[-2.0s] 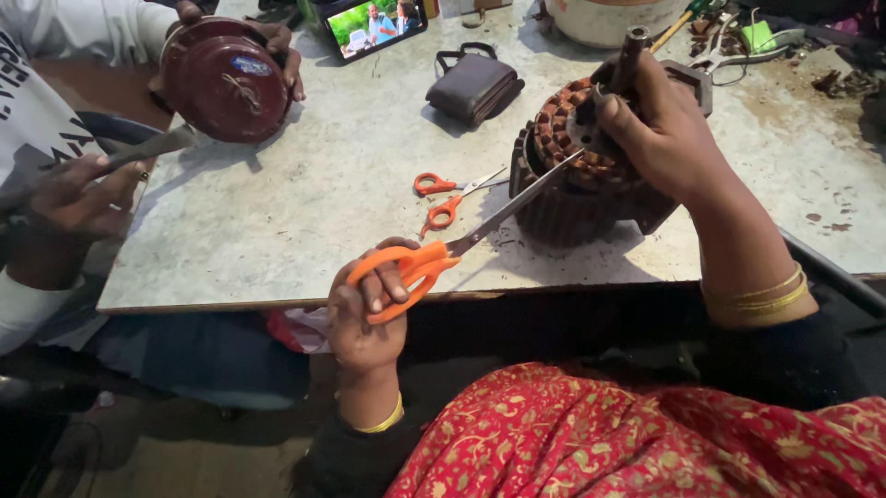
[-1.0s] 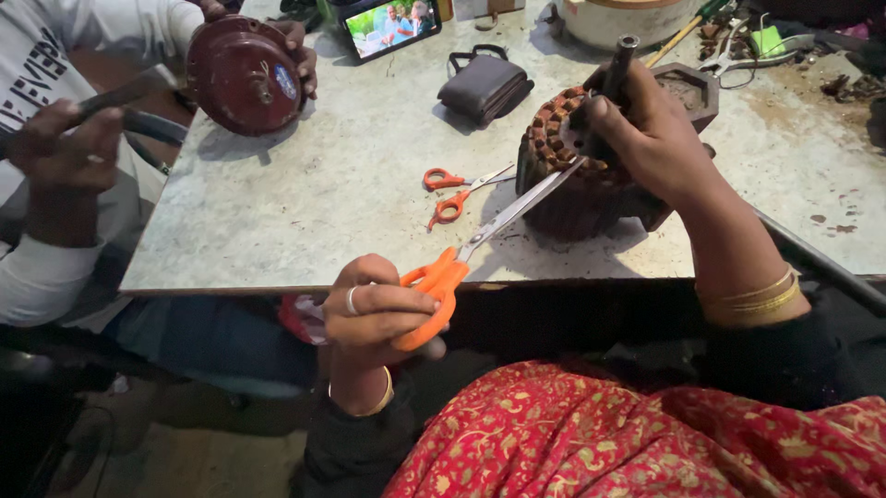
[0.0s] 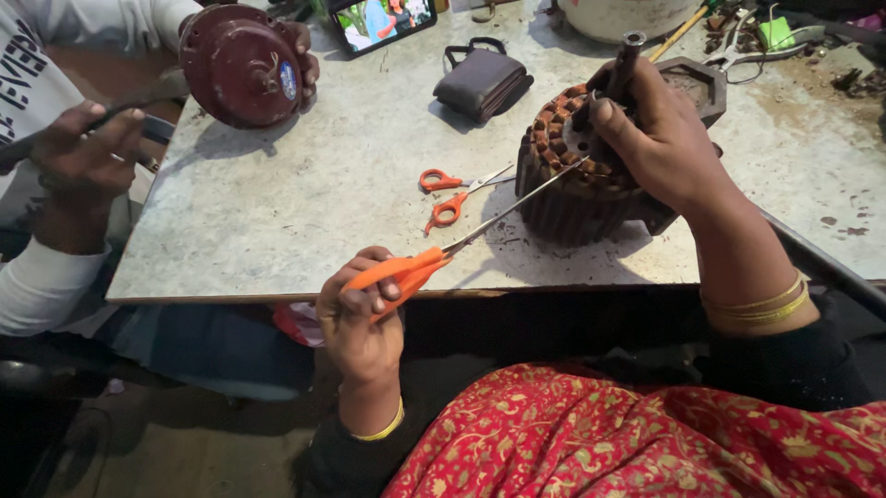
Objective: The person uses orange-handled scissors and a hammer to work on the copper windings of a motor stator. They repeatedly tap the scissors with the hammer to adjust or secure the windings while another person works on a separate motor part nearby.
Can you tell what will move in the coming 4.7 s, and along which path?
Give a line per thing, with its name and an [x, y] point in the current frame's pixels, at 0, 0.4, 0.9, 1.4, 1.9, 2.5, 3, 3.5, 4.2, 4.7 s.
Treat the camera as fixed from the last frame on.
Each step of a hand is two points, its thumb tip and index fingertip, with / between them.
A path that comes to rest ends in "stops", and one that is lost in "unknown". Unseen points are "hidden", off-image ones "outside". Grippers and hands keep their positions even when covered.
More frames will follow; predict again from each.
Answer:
large orange-handled scissors: [444, 253] [454, 258] [457, 251] [466, 253] [441, 217] [480, 277] [511, 241] [483, 269] [456, 268] [460, 270]
left hand: [360, 292]/[378, 312] [333, 296]/[371, 311] [344, 300]/[373, 318] [360, 319]/[381, 342] [273, 213]/[309, 244] [445, 408]/[422, 374] [451, 391]/[449, 326] [445, 381]/[461, 352] [382, 357]/[398, 347] [382, 358]/[396, 350]
right hand: [594, 113]/[601, 88] [594, 107]/[604, 84] [585, 100]/[613, 90] [594, 103]/[617, 85] [592, 90]/[620, 78] [607, 89]/[624, 76] [609, 83]/[621, 85] [597, 95]/[615, 80] [592, 95]/[612, 88] [594, 92]/[609, 89]

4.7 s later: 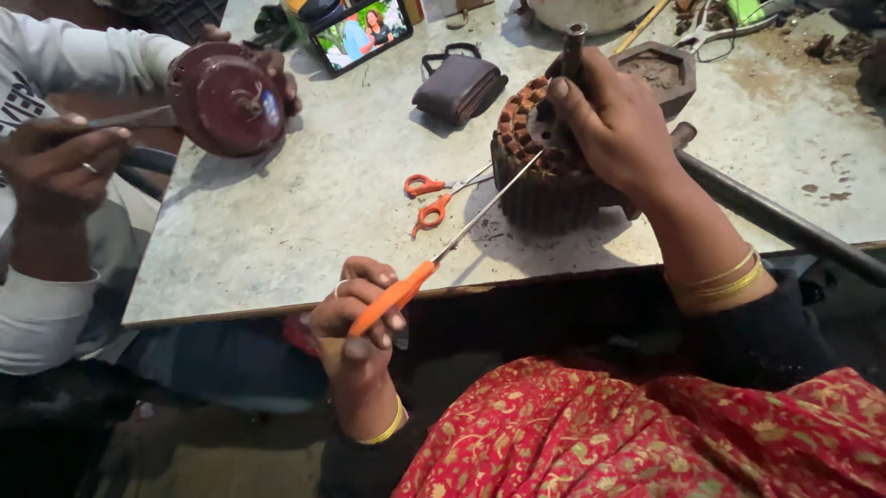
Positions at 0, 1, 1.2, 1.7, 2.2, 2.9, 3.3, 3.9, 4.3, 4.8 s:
large orange-handled scissors: [433, 263] [426, 253] [429, 252] [423, 256] [415, 253] [410, 244] [416, 249] stops
claw hammer with dark handle: [761, 214] [761, 214] [761, 214] [761, 214] [754, 216] [772, 201] [739, 199] [739, 131] [656, 161] [824, 103]
left hand: [359, 350]/[379, 344] [315, 297]/[342, 322] [327, 293]/[356, 316] [308, 317]/[353, 328] [302, 313]/[351, 316] [312, 276]/[335, 307] [330, 284]/[346, 317] [325, 288]/[342, 324] [319, 284]/[334, 325] [315, 292]/[331, 325]
right hand: [551, 82]/[569, 78] [549, 78]/[564, 78] [552, 81]/[568, 80] [744, 229]/[772, 191] [772, 239]/[798, 234] [793, 236]/[807, 234] [748, 275]/[759, 202] [758, 247]/[765, 143] [703, 261]/[693, 158] [760, 253]/[745, 203]

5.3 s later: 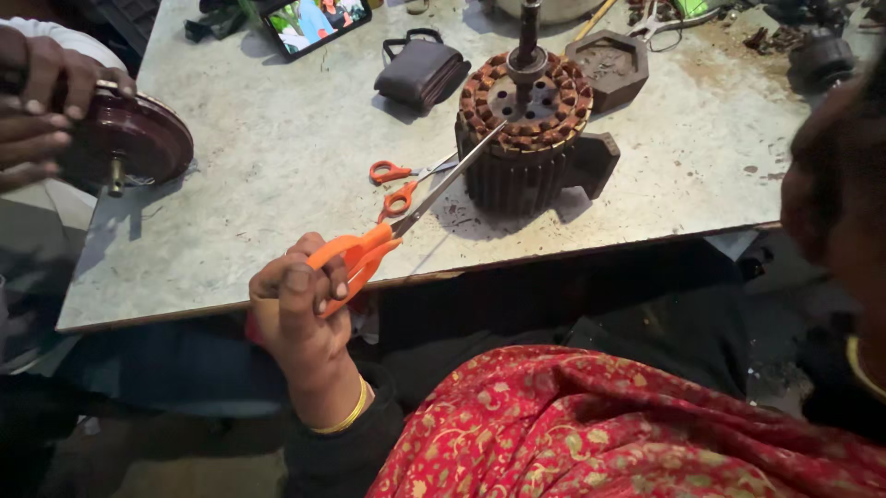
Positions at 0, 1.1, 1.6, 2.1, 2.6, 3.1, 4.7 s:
claw hammer with dark handle: hidden [573, 155] [604, 151] [617, 130] [660, 127] [597, 148] hidden
left hand: [298, 267]/[309, 308] [304, 268]/[313, 308] [301, 267]/[308, 310] [310, 276]/[316, 312] [321, 279]/[327, 309] [316, 275]/[336, 301] [311, 240]/[338, 255]
right hand: [742, 179]/[775, 81] [643, 216]/[639, 147] [651, 231]/[634, 149] [690, 218]/[675, 148] [680, 203]/[686, 117] [655, 224]/[640, 144] unknown

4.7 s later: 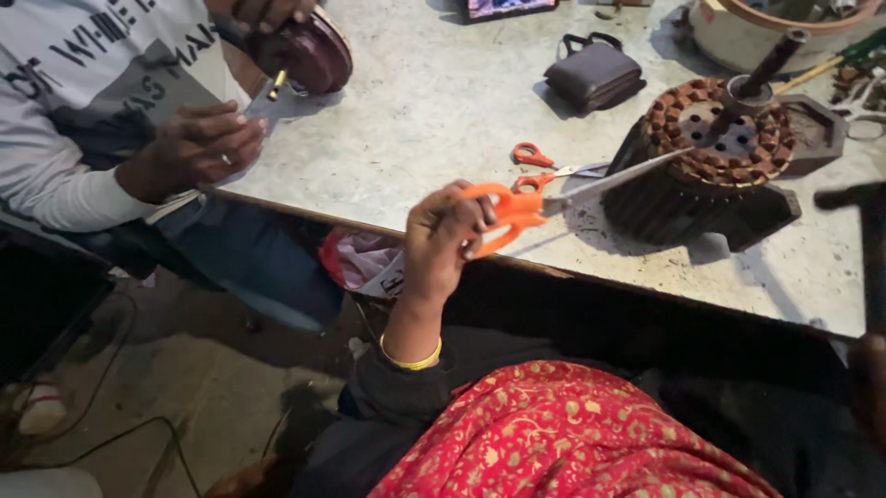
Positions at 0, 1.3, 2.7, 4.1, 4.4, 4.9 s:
large orange-handled scissors: [547, 206] [601, 229] [759, 329] [885, 364] [826, 396] [791, 362]
left hand: [464, 201]/[476, 224] [363, 314]/[385, 289] outside/[743, 444] [774, 124]/[748, 67] [786, 122]/[747, 73] [759, 120]/[757, 78]

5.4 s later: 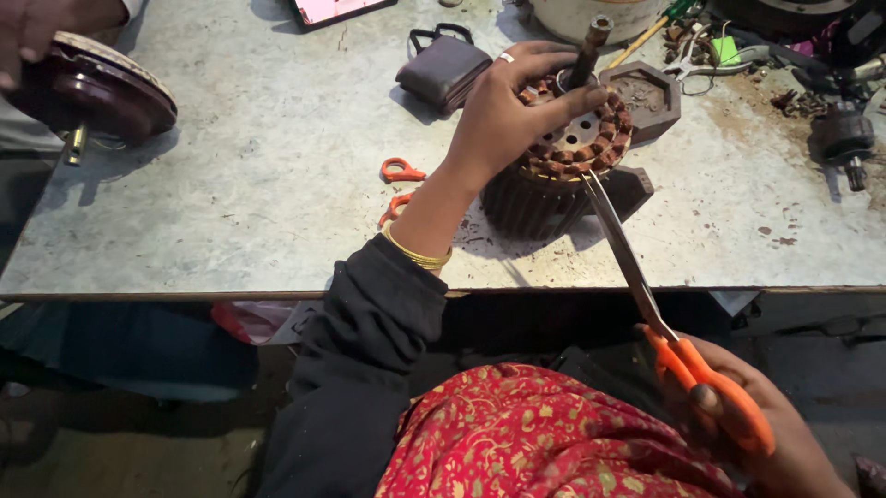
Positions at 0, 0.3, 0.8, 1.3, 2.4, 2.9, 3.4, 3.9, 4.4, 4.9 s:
large orange-handled scissors: [667, 336] [619, 329] [631, 336] [653, 327] [764, 260] [759, 237] stops
small orange scissors with broken handle: [413, 181] [413, 181] [413, 181] [413, 181] [448, 187] [439, 190] [580, 356] [610, 376] [618, 412] [629, 360]
left hand: [595, 108]/[575, 61] [598, 117]/[572, 68] [600, 120]/[576, 78] [603, 119]/[585, 71] [444, 181]/[435, 169] [446, 164]/[434, 142] [565, 328]/[570, 312] [593, 337]/[599, 321] [591, 344]/[594, 334] [582, 121]/[542, 22]
right hand: [686, 390]/[669, 345] [620, 384]/[617, 328] [666, 389]/[617, 342] [713, 373]/[644, 345] [770, 314]/[807, 288] [761, 285]/[778, 258] [603, 383]/[582, 343] [626, 419]/[587, 339] [635, 458]/[573, 385] [649, 415]/[590, 352]

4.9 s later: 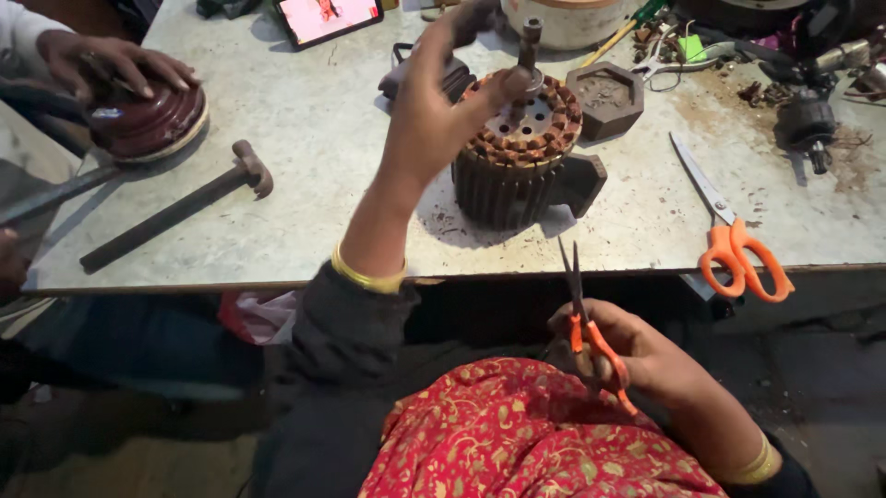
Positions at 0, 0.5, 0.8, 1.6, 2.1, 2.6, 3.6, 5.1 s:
small orange scissors with broken handle: [580, 318] [598, 256] [592, 236] [575, 211] [575, 214] [576, 223] [587, 223] [574, 200]
left hand: [515, 101]/[484, 23] [534, 85]/[527, 79] [535, 87]/[530, 78] [534, 87]/[529, 74] [530, 89]/[525, 75] [536, 91]/[531, 76] stops
right hand: [601, 369]/[557, 322] [622, 297]/[579, 281] [628, 268]/[578, 270] [603, 234]/[554, 240] [609, 239]/[557, 248] [588, 247]/[566, 243] [611, 249]/[580, 260] [589, 223]/[565, 235]

